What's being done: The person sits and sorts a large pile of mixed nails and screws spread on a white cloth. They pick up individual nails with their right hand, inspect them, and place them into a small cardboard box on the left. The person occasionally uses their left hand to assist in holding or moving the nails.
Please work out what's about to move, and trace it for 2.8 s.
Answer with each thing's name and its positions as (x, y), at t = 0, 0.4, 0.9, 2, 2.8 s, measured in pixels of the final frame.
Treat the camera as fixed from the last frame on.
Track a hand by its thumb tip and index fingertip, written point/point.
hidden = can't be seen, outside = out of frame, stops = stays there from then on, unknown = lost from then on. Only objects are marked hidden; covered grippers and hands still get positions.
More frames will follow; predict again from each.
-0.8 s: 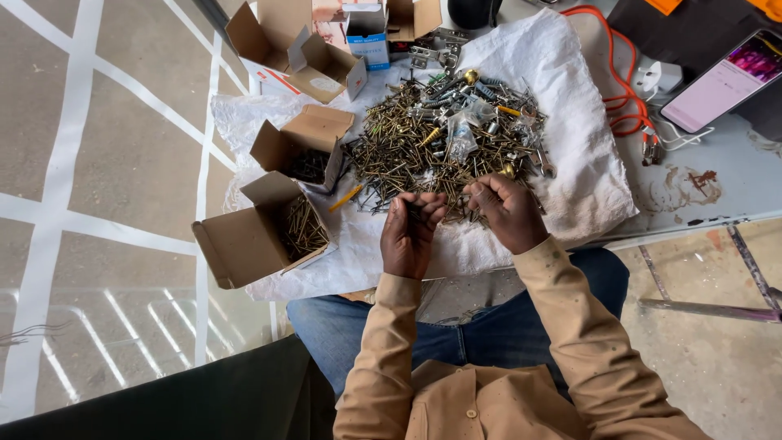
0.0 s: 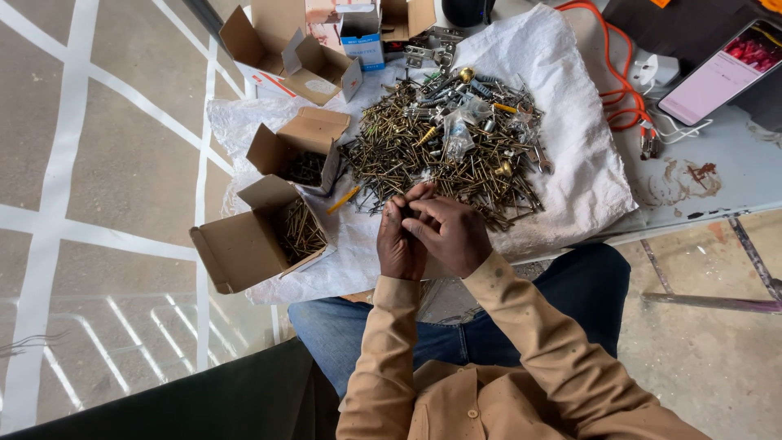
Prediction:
handful of small dark screws: (406, 214) (405, 234) (394, 233) (394, 223) (386, 236)
left hand: (391, 202)/(405, 202) (386, 204)/(400, 203) (376, 204)/(394, 218) (375, 201)/(395, 217) (367, 206)/(392, 233)
right hand: (408, 217)/(411, 206) (483, 185)/(480, 179) (477, 198)/(477, 188) (399, 210)/(399, 193) (504, 216)/(508, 216)

